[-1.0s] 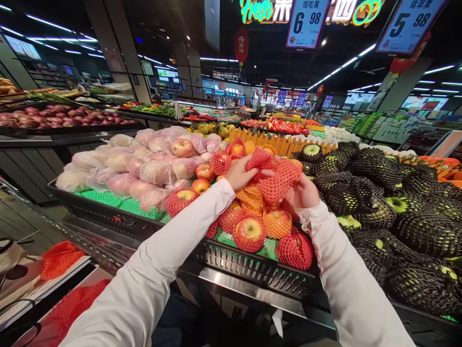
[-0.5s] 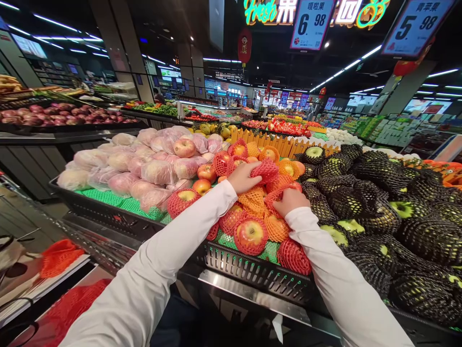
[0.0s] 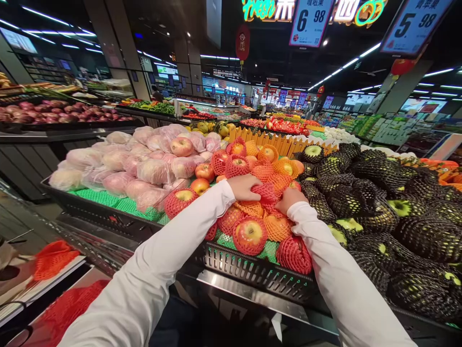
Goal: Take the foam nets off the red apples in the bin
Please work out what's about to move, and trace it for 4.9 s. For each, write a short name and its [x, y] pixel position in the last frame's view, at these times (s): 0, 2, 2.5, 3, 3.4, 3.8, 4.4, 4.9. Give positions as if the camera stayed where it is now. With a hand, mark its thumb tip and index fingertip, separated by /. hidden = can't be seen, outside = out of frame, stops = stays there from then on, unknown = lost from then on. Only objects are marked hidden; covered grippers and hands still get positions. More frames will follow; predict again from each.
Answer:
apple in red foam net: [269, 191] [281, 188] [279, 180] [272, 178] [265, 162] [267, 142] [266, 152] [266, 151]
left hand: [257, 198]/[253, 193] [261, 182]/[280, 174] [273, 174]/[266, 174] [275, 191]/[275, 167] [266, 160]/[259, 155] [267, 153]/[257, 134] [256, 152]/[261, 140] [262, 156]/[263, 134]

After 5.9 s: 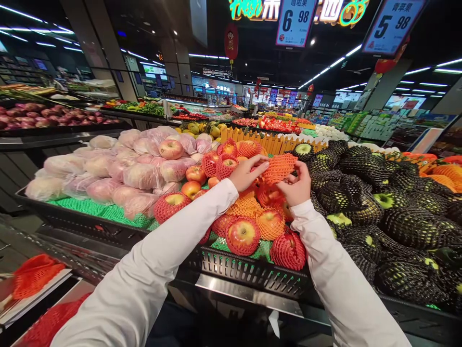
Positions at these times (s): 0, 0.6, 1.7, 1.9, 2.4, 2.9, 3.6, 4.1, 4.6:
apple in orange-red foam net: [278, 170] [267, 163] [267, 168] [267, 169] [266, 169] [274, 173] [276, 168] [269, 175] [257, 157]
left hand: [269, 164]/[271, 162] [266, 165]/[261, 154] [255, 162]/[262, 162] [253, 161]/[263, 161] [252, 155]/[262, 159] [267, 161]/[270, 165] [272, 170]/[269, 159] [260, 169]/[274, 159] [260, 153]/[255, 151]
right hand: [278, 176]/[291, 163] [280, 173]/[284, 159] [294, 165]/[291, 157] [284, 174]/[286, 157] [271, 182]/[277, 155] [261, 180]/[279, 162] [270, 177]/[280, 163] [272, 185]/[277, 166] [259, 190]/[266, 193]

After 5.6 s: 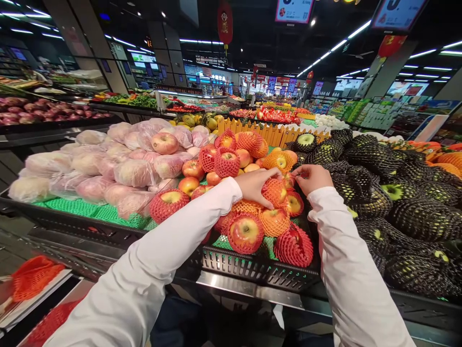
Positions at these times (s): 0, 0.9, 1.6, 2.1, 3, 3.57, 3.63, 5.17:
red apple: [252, 170] [253, 170] [262, 164] [267, 145] [270, 173] [269, 175] [270, 175] [274, 172]
red foam net: hidden hidden hidden hidden [253, 143] [256, 144] [256, 145] [253, 166]
left hand: [272, 209]/[278, 183] [256, 181]/[254, 178] [264, 172]/[262, 156] [269, 159]/[268, 133] [260, 148]/[251, 133] [264, 151]/[259, 149] [264, 152]/[259, 151] [265, 146]/[265, 148]
right hand: [297, 178]/[292, 176] [269, 207]/[260, 186] [268, 202]/[269, 183] [276, 166]/[281, 155] [257, 185]/[272, 159] [256, 187]/[271, 163] [257, 186]/[273, 164] [262, 183]/[273, 158]

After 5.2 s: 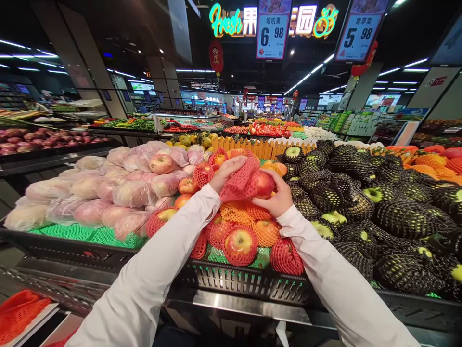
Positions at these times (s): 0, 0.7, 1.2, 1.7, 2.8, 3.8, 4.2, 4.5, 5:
red apple: [262, 184] [264, 183] [257, 178] [251, 178] [257, 177] [265, 178] [269, 178] [271, 179] [267, 182]
red foam net: [242, 180] [245, 185] [252, 179] [250, 178] [256, 177] [266, 180] [271, 181] [272, 184] [267, 182]
right hand: [252, 195]/[260, 172] [251, 192]/[263, 171] [263, 180]/[268, 169] [260, 180]/[266, 186] [260, 187]/[269, 167] unknown

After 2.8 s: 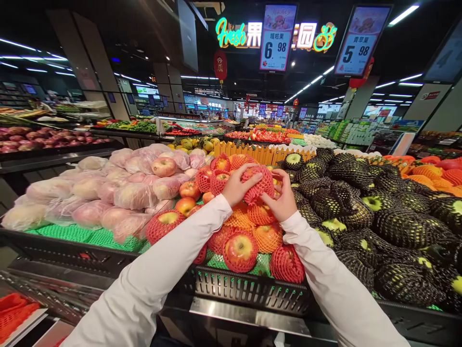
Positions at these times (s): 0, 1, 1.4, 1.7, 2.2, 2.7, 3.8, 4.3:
red apple: [258, 183] [267, 184] [271, 184] [272, 185] [269, 188] [263, 184] [254, 172] [254, 175]
red foam net: [258, 183] [268, 186] [273, 187] [273, 190] [269, 188] [263, 184] [255, 176] [256, 178]
left hand: [262, 175]/[259, 168] [268, 186]/[269, 170] [265, 186]/[258, 184] [267, 194]/[255, 187] [260, 176]/[250, 176] [258, 168]/[247, 170] [263, 185]/[248, 156] [261, 179]/[250, 162]

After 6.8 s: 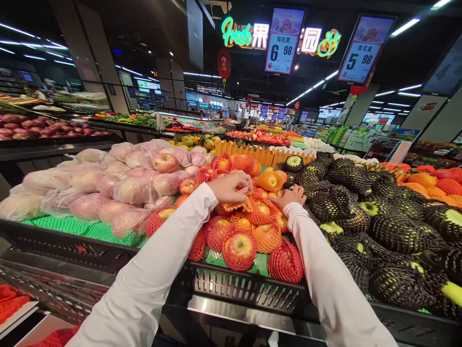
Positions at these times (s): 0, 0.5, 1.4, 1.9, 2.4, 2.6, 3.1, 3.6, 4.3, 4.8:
orange foam net: [235, 203] [235, 201] [250, 201] [252, 200] [247, 188] [248, 189] [248, 185] [251, 187] [251, 188] [253, 192]
red-yellow apple: hidden [281, 191] [264, 187] [262, 184] [249, 160] [250, 162] [245, 158] [246, 159] [246, 161] [254, 166]
apple in yellow-orange foam net: [269, 180] [269, 180] [269, 180] [269, 180] [269, 178] [269, 178] [280, 173] [278, 189] [277, 193] [276, 196]
left hand: [243, 198]/[237, 194] [242, 190]/[235, 185] [266, 196]/[266, 174] [266, 191]/[261, 173] [253, 169]/[241, 147] [254, 170]/[242, 148] [249, 166]/[235, 146] [248, 169]/[236, 148] [249, 169]/[237, 149] [257, 177]/[246, 151]
right hand: [274, 200]/[283, 195] [274, 191]/[288, 186] [259, 186]/[267, 185] unknown

